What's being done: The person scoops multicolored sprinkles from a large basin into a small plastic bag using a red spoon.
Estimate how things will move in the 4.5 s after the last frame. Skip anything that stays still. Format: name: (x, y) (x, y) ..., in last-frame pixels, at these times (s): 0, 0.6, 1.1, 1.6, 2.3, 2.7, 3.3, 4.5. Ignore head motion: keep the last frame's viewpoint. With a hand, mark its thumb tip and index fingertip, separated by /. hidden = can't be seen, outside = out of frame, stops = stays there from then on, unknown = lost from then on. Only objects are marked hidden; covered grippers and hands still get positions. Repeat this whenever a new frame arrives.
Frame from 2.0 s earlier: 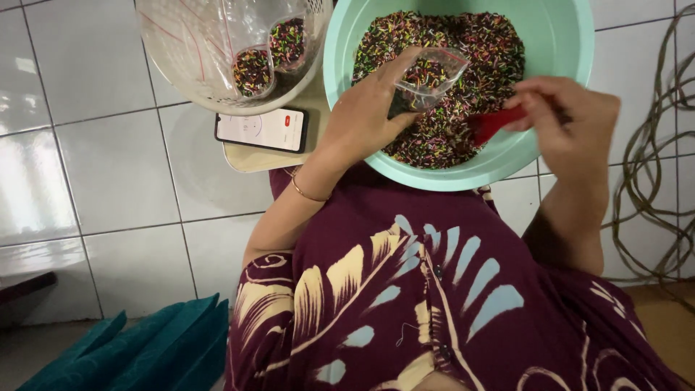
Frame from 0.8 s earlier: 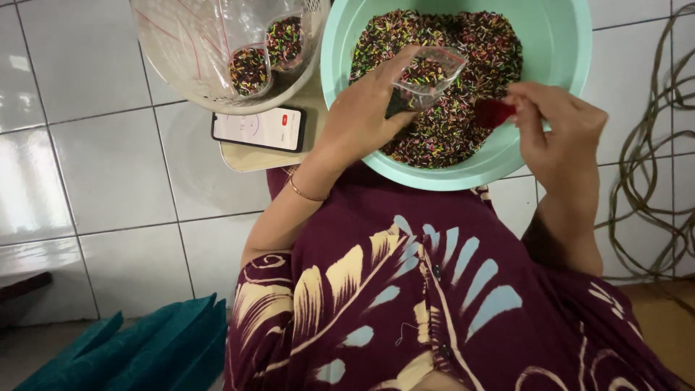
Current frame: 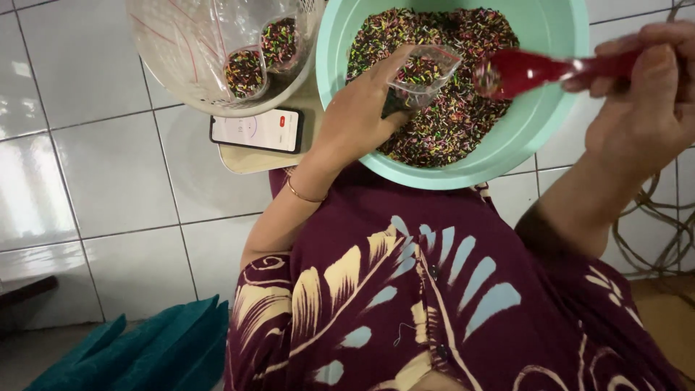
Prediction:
red plastic spoon: (543, 71) (494, 107) (520, 99) (518, 42) (509, 115) (526, 53) (501, 100) (521, 38)
right hand: (654, 48)/(643, 37) (528, 84)/(516, 78) (592, 70)/(580, 59) (589, 61)/(573, 59) (551, 85)/(538, 78) (636, 41)/(617, 38) (522, 88)/(509, 79) (605, 49)/(592, 47)

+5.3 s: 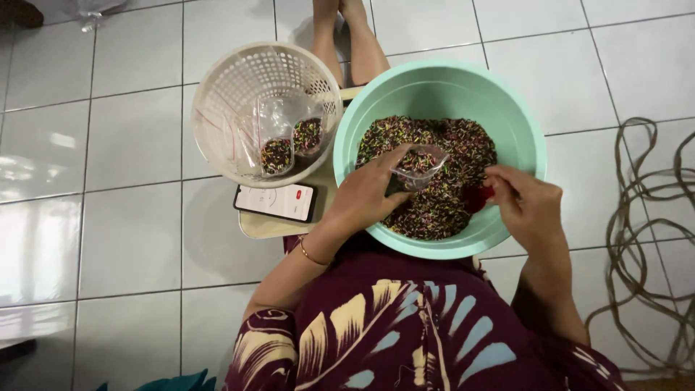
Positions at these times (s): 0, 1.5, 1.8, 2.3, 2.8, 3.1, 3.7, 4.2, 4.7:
red plastic spoon: (480, 194) (478, 187) (481, 192) (485, 174) (465, 146) (493, 157) (470, 193) (491, 171) (493, 135)
right hand: (494, 181)/(486, 173) (485, 180)/(478, 173) (488, 181)/(483, 174) (530, 163)/(523, 159) (520, 157)/(512, 154) (539, 158)/(525, 156) (475, 180)/(468, 176) (541, 152)/(531, 149) (536, 148)/(530, 147)

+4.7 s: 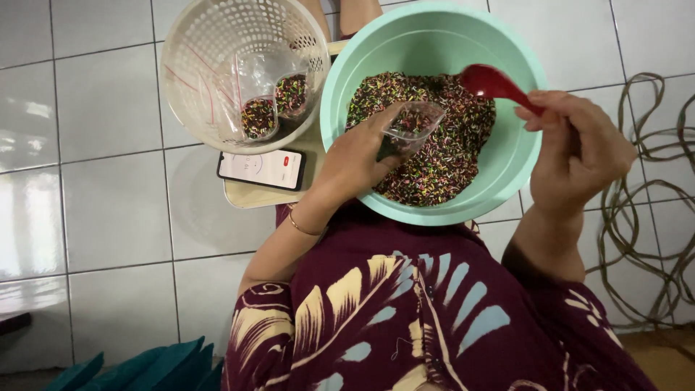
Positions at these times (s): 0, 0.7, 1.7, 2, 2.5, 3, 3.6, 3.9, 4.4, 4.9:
red plastic spoon: (502, 87) (467, 131) (476, 100) (490, 122) (471, 153) (480, 106) (444, 173) (466, 162) (473, 109) (483, 143)
right hand: (551, 101)/(544, 100) (487, 127)/(475, 122) (548, 98)/(533, 99) (539, 116)/(527, 112) (502, 130)/(491, 124) (552, 99)/(536, 101) (460, 156)/(453, 150) (498, 140)/(492, 131) (541, 101)/(528, 103) (518, 126)/(509, 122)

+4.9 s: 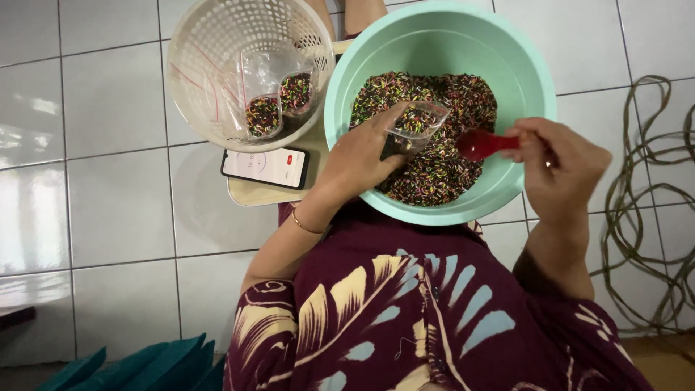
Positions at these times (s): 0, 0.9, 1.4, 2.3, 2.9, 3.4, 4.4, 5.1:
red plastic spoon: (489, 143) (506, 123) (493, 124) (491, 134) (491, 123) (452, 166) (483, 143) (491, 142)
right hand: (525, 127)/(516, 122) (590, 102)/(574, 98) (556, 117)/(541, 122) (560, 110)/(549, 105) (548, 121)/(534, 122) (471, 152)/(465, 145) (508, 130)/(505, 121) (540, 117)/(532, 113)

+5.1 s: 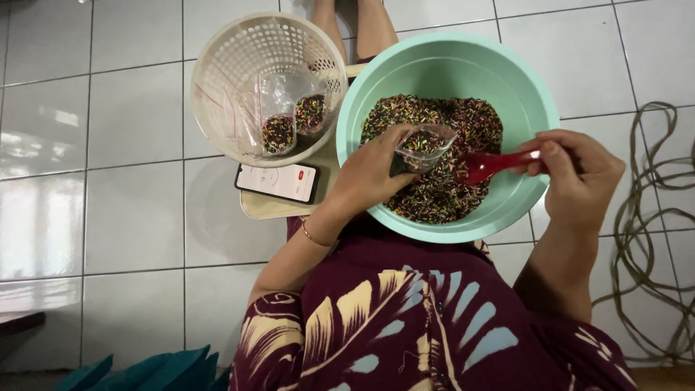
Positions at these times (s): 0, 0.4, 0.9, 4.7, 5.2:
red plastic spoon: (497, 163) (494, 134) (468, 166) (463, 196) (463, 196)
small clear plastic bag of sprinkles: (421, 149) (420, 148) (431, 145) (303, 77) (303, 77)
small clear plastic bag, nearly empty: hidden hidden hidden (274, 77) (446, 105)
left hand: (420, 177)/(413, 130) (417, 181)/(420, 121) (424, 178)/(418, 123) (252, 86)/(268, 39) (467, 159)/(445, 49)
right hand: (544, 140)/(536, 137) (565, 127)/(552, 129) (492, 180)/(480, 175) outside/(447, 16) (458, 90)/(464, 104)

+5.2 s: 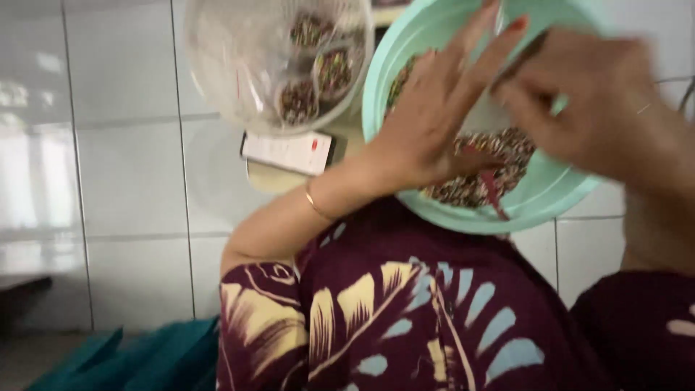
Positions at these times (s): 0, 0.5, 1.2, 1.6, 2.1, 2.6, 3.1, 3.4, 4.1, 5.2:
red plastic spoon: (491, 190) (491, 190) (487, 181) (511, 143) (521, 145) (545, 93) (508, 133) (562, 91) (508, 104) (562, 56)
small clear plastic bag, nearly empty: (489, 96) (487, 120) (463, 113) (466, 122) (465, 116) (466, 119) (463, 119) (463, 118) (461, 111) (457, 111)
left hand: (504, 156)/(502, 31) (505, 136)/(511, 47) (480, 135)/(488, 74) (490, 164)/(488, 89) (482, 144)/(484, 77) (485, 146)/(485, 72) (484, 155)/(479, 69) (486, 155)/(478, 66) (487, 153)/(475, 51) (480, 146)/(477, 72)
right hand: (506, 78)/(511, 94) (495, 146)/(489, 139) (513, 205)/(475, 201) (538, 150)/(526, 146) (554, 141)/(541, 133) (588, 107)/(582, 101) (535, 127)/(522, 121) (612, 87)/(597, 89) (501, 109)/(503, 90) (607, 46)/(588, 41)

